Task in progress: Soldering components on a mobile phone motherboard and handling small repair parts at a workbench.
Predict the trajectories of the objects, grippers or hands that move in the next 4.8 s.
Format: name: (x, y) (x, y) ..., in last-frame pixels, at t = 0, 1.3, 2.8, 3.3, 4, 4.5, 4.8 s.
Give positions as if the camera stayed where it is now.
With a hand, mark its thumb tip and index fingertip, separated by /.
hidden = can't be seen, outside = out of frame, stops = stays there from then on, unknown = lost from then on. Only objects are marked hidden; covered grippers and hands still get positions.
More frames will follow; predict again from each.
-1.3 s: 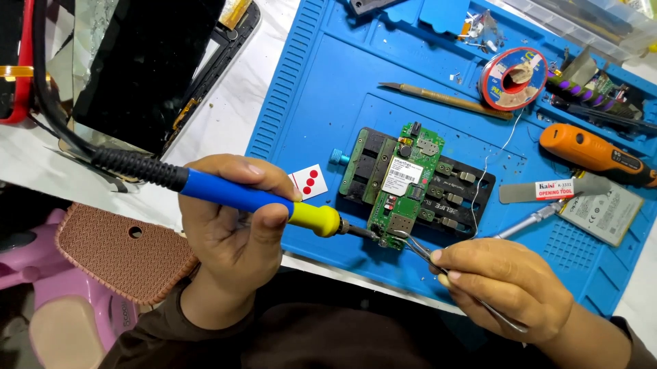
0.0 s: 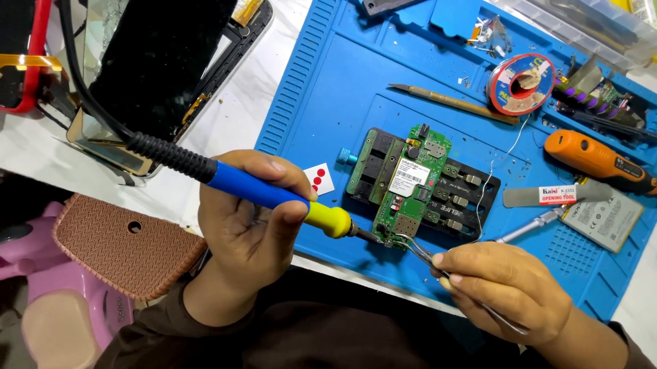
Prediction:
blue and yellow soldering iron: (258, 192) (235, 187) (237, 194) (241, 196) stops
curved metal tweezers: (463, 284) (456, 287) (450, 282) stops
left hand: (296, 205)/(274, 176) (272, 201)/(252, 180) (279, 209)/(259, 187) (286, 210)/(262, 186) stops

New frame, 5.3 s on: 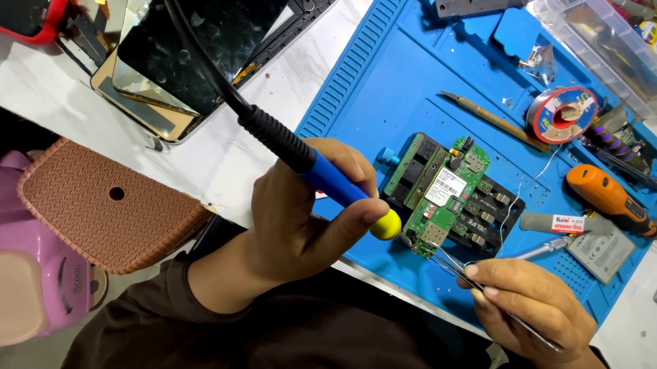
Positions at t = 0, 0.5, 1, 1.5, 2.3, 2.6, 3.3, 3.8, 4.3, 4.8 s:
left hand: (378, 205)/(355, 174) (372, 205)/(350, 174) (375, 205)/(353, 175) (372, 205)/(351, 174) (377, 198)/(353, 170) (381, 197)/(353, 166) (383, 195)/(349, 175) (381, 185)/(352, 168) (373, 189)/(343, 171) (383, 191)/(351, 173)

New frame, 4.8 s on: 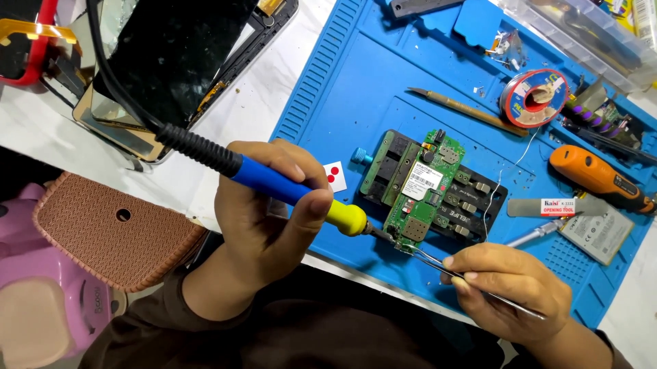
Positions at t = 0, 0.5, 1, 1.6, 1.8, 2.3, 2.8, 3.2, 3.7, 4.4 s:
left hand: (319, 192)/(292, 178) (321, 192)/(294, 177) (320, 194)/(293, 180) (321, 193)/(295, 179) (319, 194)/(293, 180) (321, 195)/(295, 181) (322, 195)/(295, 181) (321, 195)/(295, 181) (325, 197)/(299, 180) (340, 207)/(299, 180)

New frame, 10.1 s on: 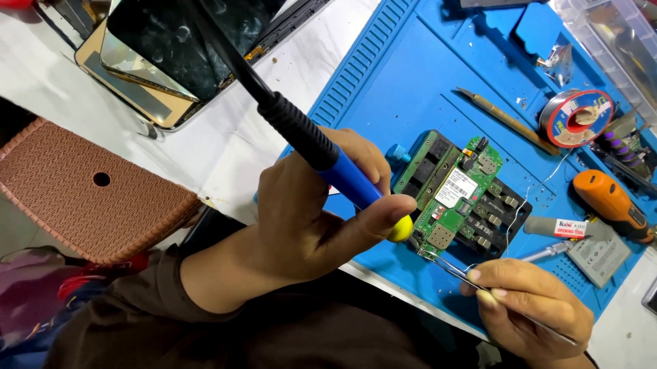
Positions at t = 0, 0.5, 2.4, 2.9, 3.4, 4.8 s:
blue and yellow soldering iron: (344, 174) (341, 175) hidden hidden (368, 207) (376, 222)
curved metal tweezers: (498, 297) (499, 298) outside outside outside outside
right hand: (483, 299)/(497, 292) (481, 298)/(497, 294) outside outside outside (516, 367)/outside

